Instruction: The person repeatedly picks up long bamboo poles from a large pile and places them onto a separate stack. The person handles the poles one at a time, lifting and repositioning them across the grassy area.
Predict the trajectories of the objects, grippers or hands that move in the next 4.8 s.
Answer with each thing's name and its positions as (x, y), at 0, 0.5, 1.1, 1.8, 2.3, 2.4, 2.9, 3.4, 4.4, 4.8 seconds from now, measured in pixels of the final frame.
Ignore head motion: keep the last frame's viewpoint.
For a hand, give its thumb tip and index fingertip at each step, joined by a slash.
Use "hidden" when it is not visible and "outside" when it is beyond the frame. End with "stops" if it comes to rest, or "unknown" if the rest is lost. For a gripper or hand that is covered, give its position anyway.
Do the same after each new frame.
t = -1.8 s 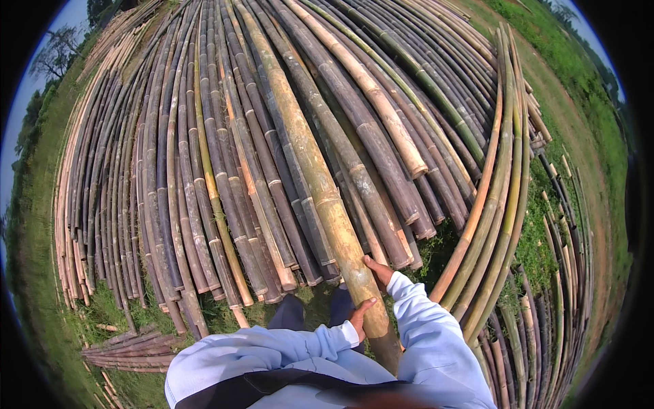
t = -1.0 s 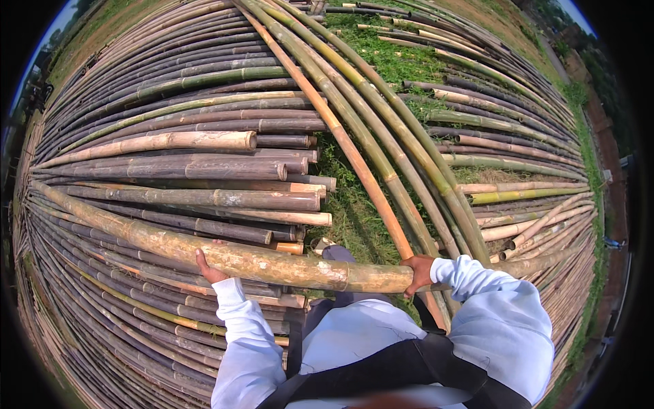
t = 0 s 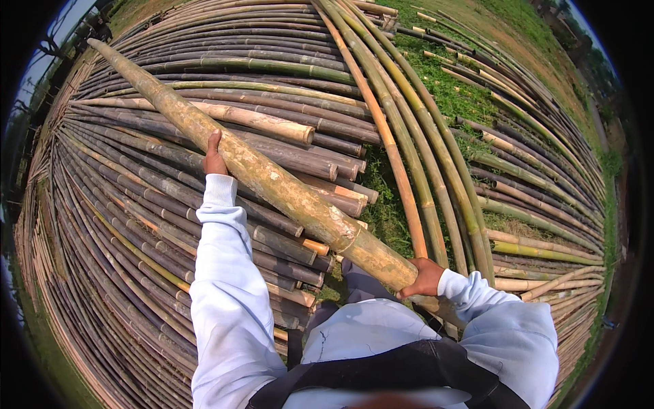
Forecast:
mottled yellow-brown bamboo pole: (296, 199) (311, 156) (381, 143) (349, 62) stops
left hand: (214, 132)/(224, 133) (272, 99)/(269, 116) (217, 234)/(209, 244) (317, 339)/(317, 338) (213, 314)/(201, 304) (227, 383)/(194, 386) outside outside (227, 389)/(212, 399) (307, 323)/(294, 322)
right hand: (401, 296)/(401, 274) (405, 261)/(406, 248) (418, 208)/(420, 206) (404, 211)/(409, 208) (358, 255)/(362, 249) (356, 254)/(360, 249) (353, 254)/(354, 254) (355, 255)/(353, 254) (364, 253)/(364, 251) (370, 252)/(370, 250)

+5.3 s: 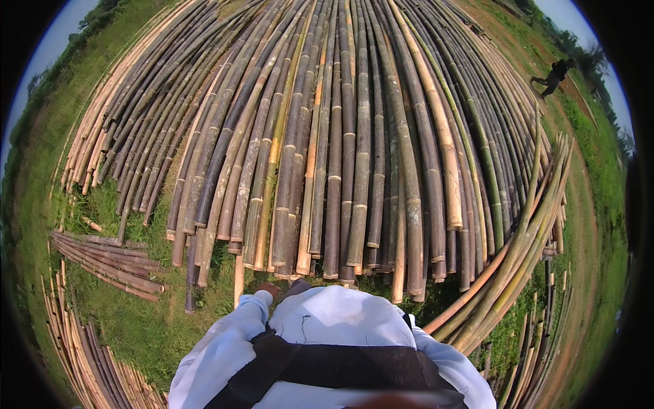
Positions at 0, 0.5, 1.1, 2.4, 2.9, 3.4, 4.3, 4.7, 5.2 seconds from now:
dark purple bamboo pole: (348, 174) (348, 174) (348, 174) (347, 215) (324, 185) (269, 184) (272, 151) stops
grey-green bamboo pole: (363, 158) (363, 158) (363, 158) (372, 206) (383, 187) (379, 172) (276, 128) (213, 140) (207, 143)
left hand: (281, 290)/(275, 287) (292, 291)/(288, 290) (324, 290)/(320, 293) (338, 291)/(343, 287) (321, 291)/(332, 293) (241, 278)/(233, 272) (244, 228)/(247, 231) (208, 232)/(196, 224) (276, 288)/(272, 292)
right hand: (375, 307)/(376, 307) (359, 299)/(362, 299) (354, 297)/(365, 293) (361, 264)/(366, 260) (379, 264)/(384, 262) (376, 264)/(384, 265) (241, 248)/(247, 240) (312, 274)/(309, 271) (344, 294)/(344, 293)

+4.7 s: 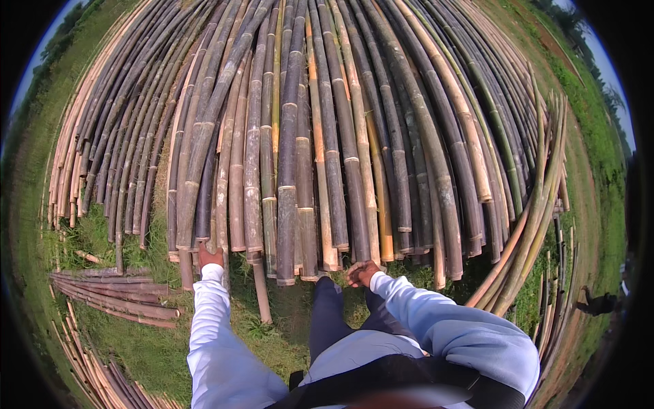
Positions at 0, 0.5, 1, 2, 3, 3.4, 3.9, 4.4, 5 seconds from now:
pale bamboo pole with orange patches: (319, 158) (319, 158) (326, 217) (322, 156) (283, 126) (288, 115) (281, 115) (287, 187) (258, 187)
green and yellow bamboo pole: (364, 153) (364, 153) (364, 153) (364, 153) (364, 153) (364, 153) (364, 153) (364, 153) (372, 221)
left hand: (219, 250)/(202, 243) (308, 294)/(304, 298) (328, 266)/(319, 267) (330, 260)/(328, 269) (262, 260)/(282, 263) (270, 258)/(288, 259) (261, 258)/(278, 259) (271, 263)/(283, 263) (260, 276)/(263, 273)
right hand: (351, 275)/(347, 273) (379, 285)/(378, 282) (336, 271)/(343, 277) (335, 267)/(340, 270) (279, 264)/(289, 267) (287, 261)/(299, 261) (319, 250)/(316, 254) (379, 264)/(379, 271) (372, 269)/(365, 268)

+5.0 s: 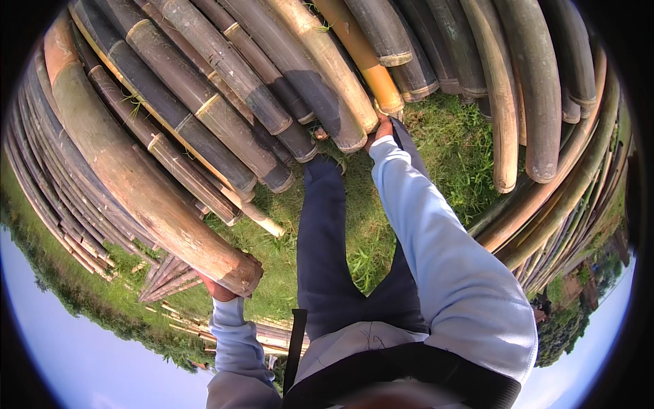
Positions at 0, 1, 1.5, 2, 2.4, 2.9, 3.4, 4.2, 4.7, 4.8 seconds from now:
pale bamboo pole with orange patches: (118, 169) (156, 100) hidden hidden hidden hidden hidden hidden hidden hidden
green and yellow bamboo pole: (325, 56) (246, 30) hidden hidden hidden hidden hidden hidden hidden hidden
left hand: (204, 266)/(210, 245) (229, 219)/(251, 197) (353, 175)/(345, 159) (547, 342)/(549, 266) unknown
right hand: (377, 112)/(366, 111) (374, 135)/(359, 131) (388, 183)/(363, 182) (616, 245)/(531, 197) unknown

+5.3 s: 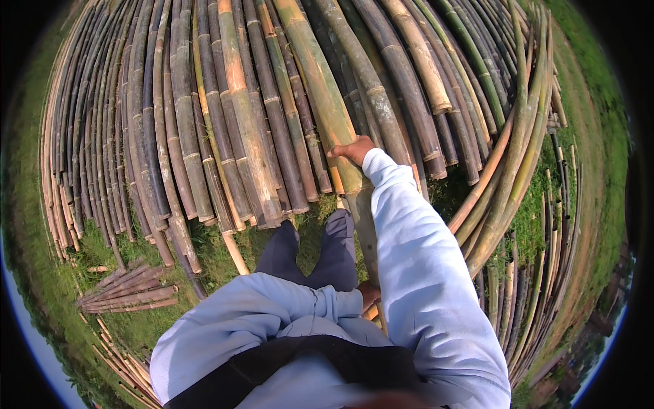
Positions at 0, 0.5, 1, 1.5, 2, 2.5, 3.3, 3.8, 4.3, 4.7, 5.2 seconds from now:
green and yellow bamboo pole: (347, 164) (350, 148) (345, 197) (370, 201) (410, 189) (417, 168) (458, 181) (476, 186) (484, 163) stops
left hand: (387, 296)/(388, 291) (315, 82)/(318, 95) (346, 143)/(329, 146) (391, 62)/(388, 66) (448, 25)/(446, 34) (468, 24)/(463, 31) (498, 126)/(486, 123) (466, 151)/(470, 136) (271, 193)/(277, 179) (280, 185)/(279, 185) (256, 218)/(254, 217)
right hand: (332, 155)/(353, 146) (391, 325)/(411, 313) (388, 345)/(404, 342) (369, 346)/(387, 344) (413, 334)/(433, 328) (413, 322)/(432, 317) (400, 305)/(418, 303) (426, 280)/(442, 284) (406, 247)/(409, 249) (376, 273)/(377, 272) (389, 224)/(389, 228)

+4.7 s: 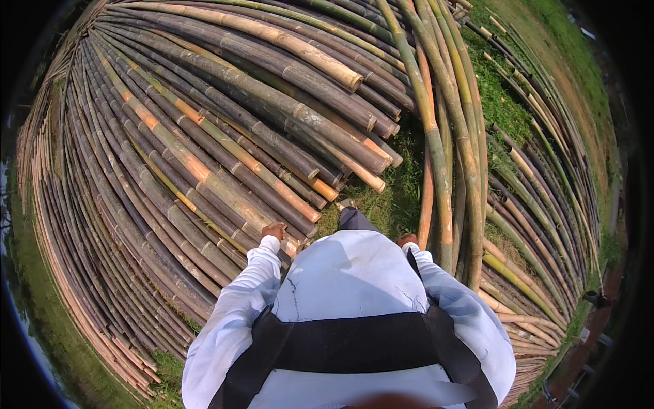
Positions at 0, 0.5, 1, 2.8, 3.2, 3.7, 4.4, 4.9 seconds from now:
golden orange bamboo pole: (319, 185) (319, 185) (319, 185) (319, 185) (319, 185) (319, 185) (304, 172) (293, 170)
left hand: (282, 225)/(282, 225) (282, 261)/(281, 261) (279, 261)/(281, 260) (303, 283)/(303, 280) (306, 295)/(307, 294) (330, 289)/(321, 286) (336, 225)/(330, 223) (338, 194)/(331, 195)
right hand: (400, 239)/(401, 238) (381, 196)/(384, 199) (372, 198)/(376, 197) (389, 180)/(402, 162) (380, 212)/(387, 202) (350, 191)/(352, 196) (348, 192)/(344, 192) (347, 197)/(340, 200)

